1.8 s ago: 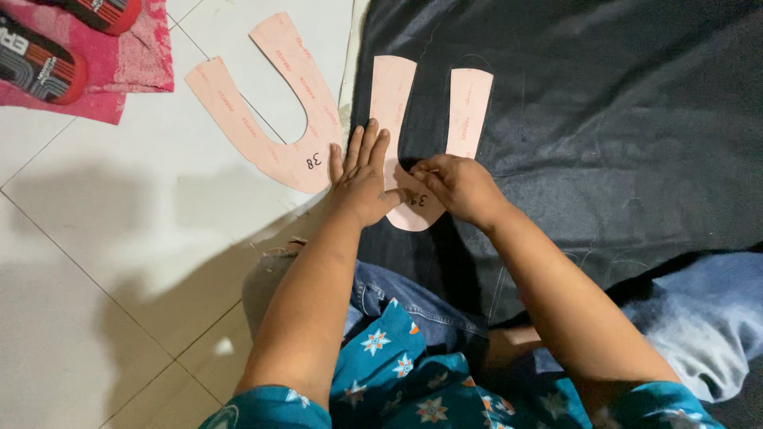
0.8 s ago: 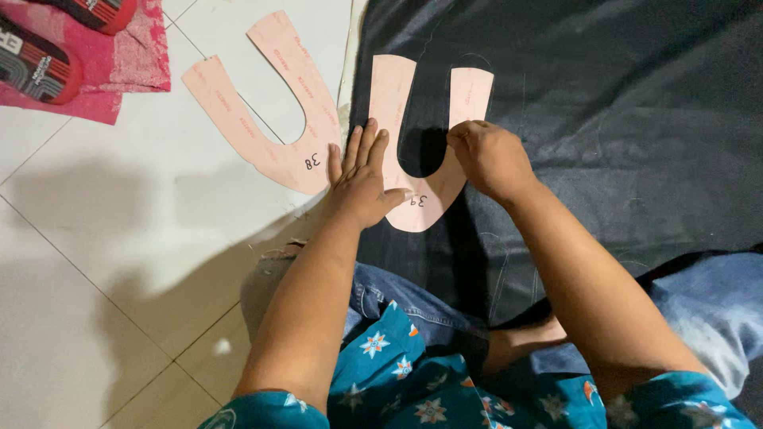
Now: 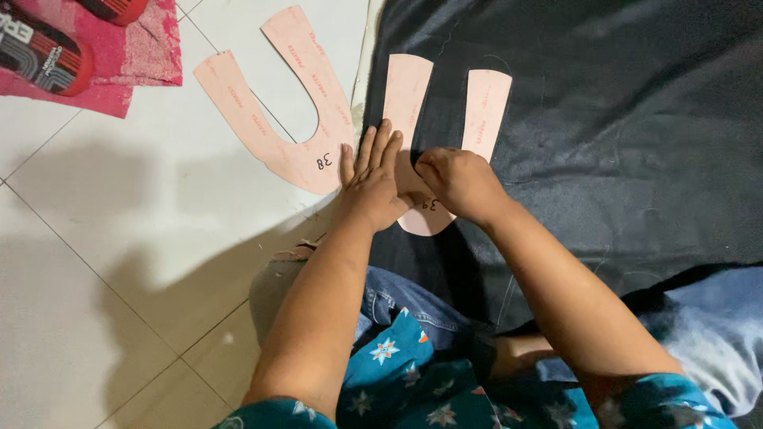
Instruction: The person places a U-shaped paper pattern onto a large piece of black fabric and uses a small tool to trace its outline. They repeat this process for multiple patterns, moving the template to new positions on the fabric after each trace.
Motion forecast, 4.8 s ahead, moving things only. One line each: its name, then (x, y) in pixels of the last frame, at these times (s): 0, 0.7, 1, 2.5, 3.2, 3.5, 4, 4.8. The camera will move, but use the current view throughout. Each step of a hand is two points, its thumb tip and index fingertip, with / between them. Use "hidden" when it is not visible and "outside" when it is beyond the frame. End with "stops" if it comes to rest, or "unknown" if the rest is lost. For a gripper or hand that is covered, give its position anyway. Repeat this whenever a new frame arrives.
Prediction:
thin tracing pen refill: hidden hidden hidden (440, 76) (432, 93) (422, 130) (438, 144) (464, 165)
right hand: (422, 166)/(424, 164) (420, 123)/(423, 117) (415, 140)/(418, 133) (432, 80)/(437, 77) (429, 99)/(431, 94) (420, 139)/(421, 131) (425, 152)/(424, 144) (459, 169)/(460, 166)

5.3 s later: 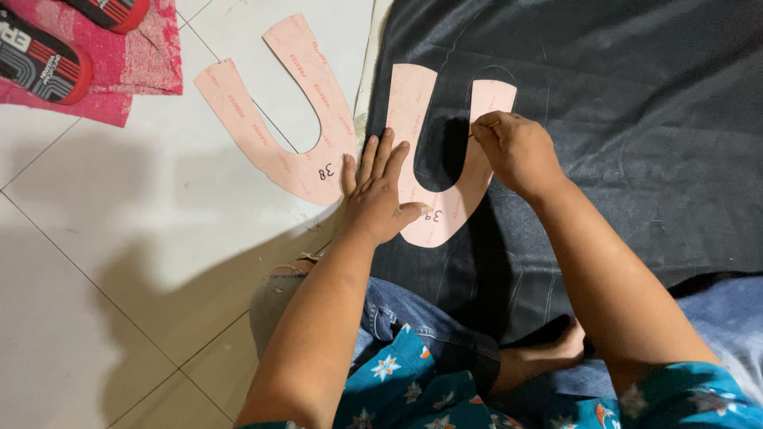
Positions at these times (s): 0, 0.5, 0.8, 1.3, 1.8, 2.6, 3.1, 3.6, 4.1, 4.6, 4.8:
thin tracing pen refill: (480, 130) (482, 118) (487, 98) (483, 108) (489, 75) (492, 65) (504, 76) (502, 75) (504, 75) (492, 79) (485, 86)
left hand: (425, 210)/(402, 142) (420, 190)/(447, 144) (423, 213)/(464, 151) (425, 206)/(469, 141) (408, 186)/(452, 150) (409, 198)/(465, 136) (461, 168)/(416, 149) (477, 135)/(406, 161) (437, 166)/(418, 163) (475, 134)/(410, 161) (472, 135)/(409, 160)
right hand: (474, 133)/(477, 128) (476, 122)/(480, 120) (478, 102)/(479, 99) (478, 106)/(480, 108) (479, 77)/(481, 76) (482, 66)/(484, 64) (495, 76)/(497, 72) (488, 76)/(487, 73) (491, 75)/(489, 73) (480, 81)/(482, 76) (475, 89)/(477, 85)

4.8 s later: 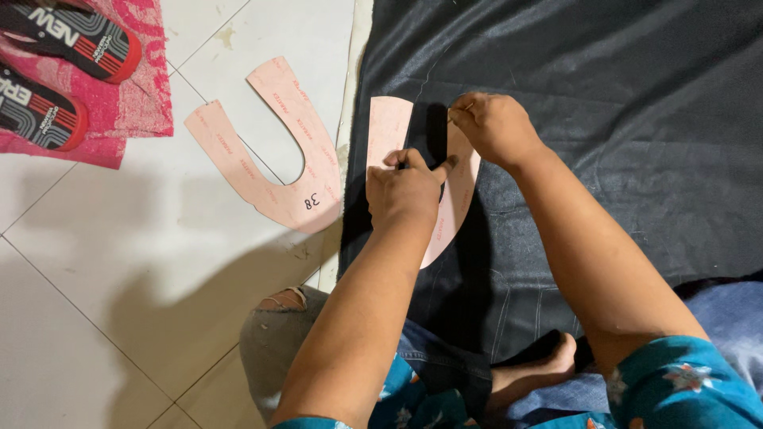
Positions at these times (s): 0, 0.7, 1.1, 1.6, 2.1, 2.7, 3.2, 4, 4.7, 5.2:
thin tracing pen refill: (463, 111) (486, 103) (501, 107) (506, 107) (504, 111) (506, 111) (495, 158) (499, 135) (486, 178) (485, 179)
left hand: (452, 157)/(395, 184) (429, 183)/(410, 185) (381, 204)/(398, 192) (390, 203)/(396, 192) (389, 201)/(400, 187) (385, 193)/(386, 184) (417, 189)/(395, 171) (408, 202)/(440, 167) (405, 216)/(441, 162) (393, 218)/(432, 163)
right hand: (453, 114)/(455, 110) (479, 104)/(480, 99) (494, 105)/(495, 101) (498, 104)/(498, 103) (497, 109)/(496, 108) (498, 109)/(498, 109) (487, 160)/(488, 155) (491, 141)/(490, 136) (480, 181)/(478, 173) (478, 183)/(477, 177)

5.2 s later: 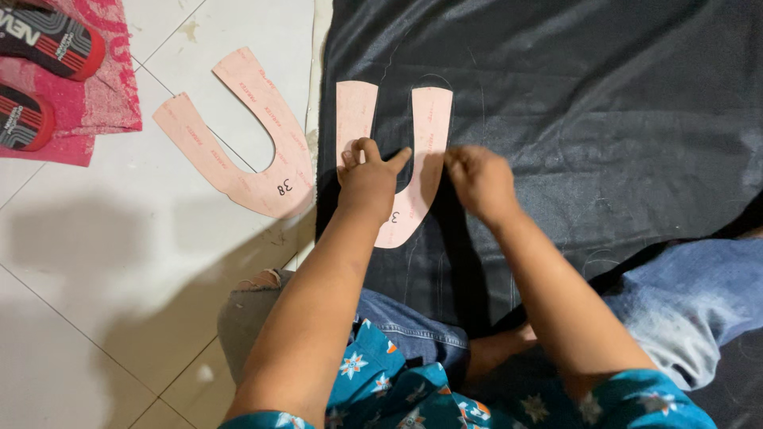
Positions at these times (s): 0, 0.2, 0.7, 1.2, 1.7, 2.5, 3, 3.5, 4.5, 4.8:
thin tracing pen refill: (455, 158) (433, 220) (427, 220) (422, 226) (420, 232) (414, 241) (403, 242) (377, 229) (373, 216) (372, 212)
left hand: (370, 204)/(404, 148) (370, 196)/(388, 139) (376, 197)/(371, 139) (382, 205)/(368, 175) (383, 218)/(368, 170) (371, 218)/(372, 168) (370, 211)/(373, 168) (367, 203)/(373, 167) (423, 210)/(402, 185) (438, 238)/(438, 206)
right hand: (449, 163)/(448, 157) (432, 220)/(431, 211) (426, 223)/(426, 216) (423, 232)/(421, 224) (421, 235)/(419, 227) (411, 251)/(409, 242) (401, 251)/(398, 242) (378, 239)/(375, 229) (395, 203)/(390, 196) (370, 225)/(370, 216)

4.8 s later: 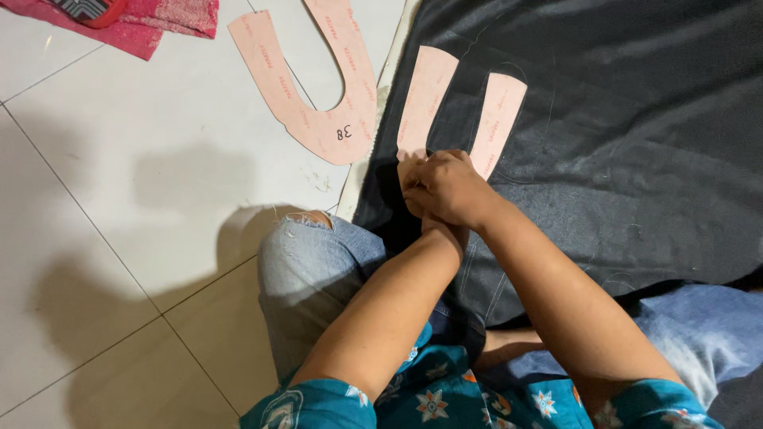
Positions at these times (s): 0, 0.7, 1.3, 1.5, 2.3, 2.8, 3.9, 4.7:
thin tracing pen refill: (414, 185) (413, 177) (410, 164) (411, 158) (412, 144) (413, 144) (412, 138) (422, 107)
left hand: (459, 229)/(465, 199) (457, 234)/(459, 202) (454, 234)/(451, 201) (452, 233)/(450, 201) (454, 232)/(449, 199) (456, 230)/(449, 200) (457, 224)/(448, 193) (456, 168)/(431, 151)
right hand: (409, 196)/(410, 189) (411, 180)/(409, 175) (410, 165)/(411, 163) (410, 158)/(411, 156) (407, 146)/(409, 144) (409, 150)/(412, 148) (407, 138)/(410, 136) (416, 113)/(416, 108)

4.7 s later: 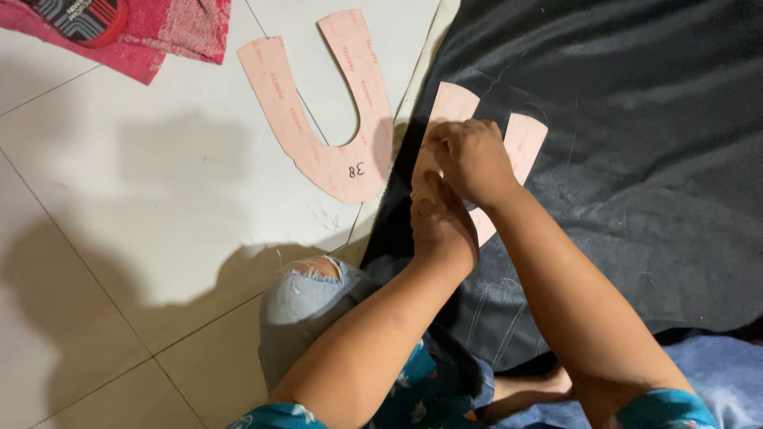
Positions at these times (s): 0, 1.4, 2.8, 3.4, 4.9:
thin tracing pen refill: (436, 142) (451, 102) (472, 87) (485, 91) (480, 132)
left hand: (467, 201)/(440, 179) (468, 199)/(436, 156) (458, 175)/(434, 132) (457, 174)/(434, 133) (444, 147)/(437, 130)
right hand: (430, 147)/(430, 141) (448, 95)/(452, 92) (467, 88)/(470, 82) (475, 90)/(479, 85) (477, 129)/(481, 126)

